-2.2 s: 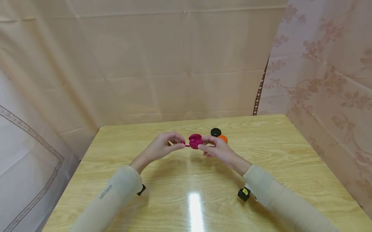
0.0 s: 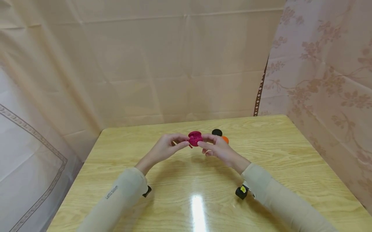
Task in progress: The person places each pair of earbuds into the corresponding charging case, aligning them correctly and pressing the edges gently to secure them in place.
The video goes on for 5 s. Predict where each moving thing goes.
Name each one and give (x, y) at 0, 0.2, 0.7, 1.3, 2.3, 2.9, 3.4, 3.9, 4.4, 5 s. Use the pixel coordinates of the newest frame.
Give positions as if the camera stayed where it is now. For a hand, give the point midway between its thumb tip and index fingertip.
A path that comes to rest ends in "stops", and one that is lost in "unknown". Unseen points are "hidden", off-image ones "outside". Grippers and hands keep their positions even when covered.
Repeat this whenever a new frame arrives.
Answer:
magenta earbud: (189, 144) (191, 143) (192, 139) (193, 137) hidden hidden hidden hidden hidden hidden
left hand: (191, 143) (192, 143) (192, 137) (193, 135) (196, 138) stops

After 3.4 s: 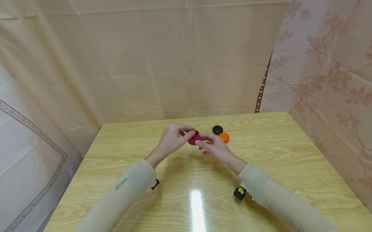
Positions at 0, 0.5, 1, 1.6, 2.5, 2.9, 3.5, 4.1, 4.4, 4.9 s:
left hand: (196, 132) (195, 132) (195, 132) (196, 134) (194, 134) (194, 137) (195, 141) stops

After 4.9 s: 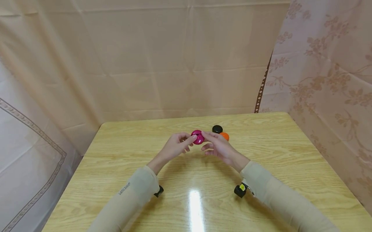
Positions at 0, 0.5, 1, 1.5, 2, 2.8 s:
magenta round charging case: (198, 137) (199, 138) (210, 138) (234, 135) stops
left hand: (196, 140) (197, 141) (209, 140) (234, 140) (236, 140) (233, 138)
right hand: (201, 134) (202, 136) (213, 134) (236, 132) stops

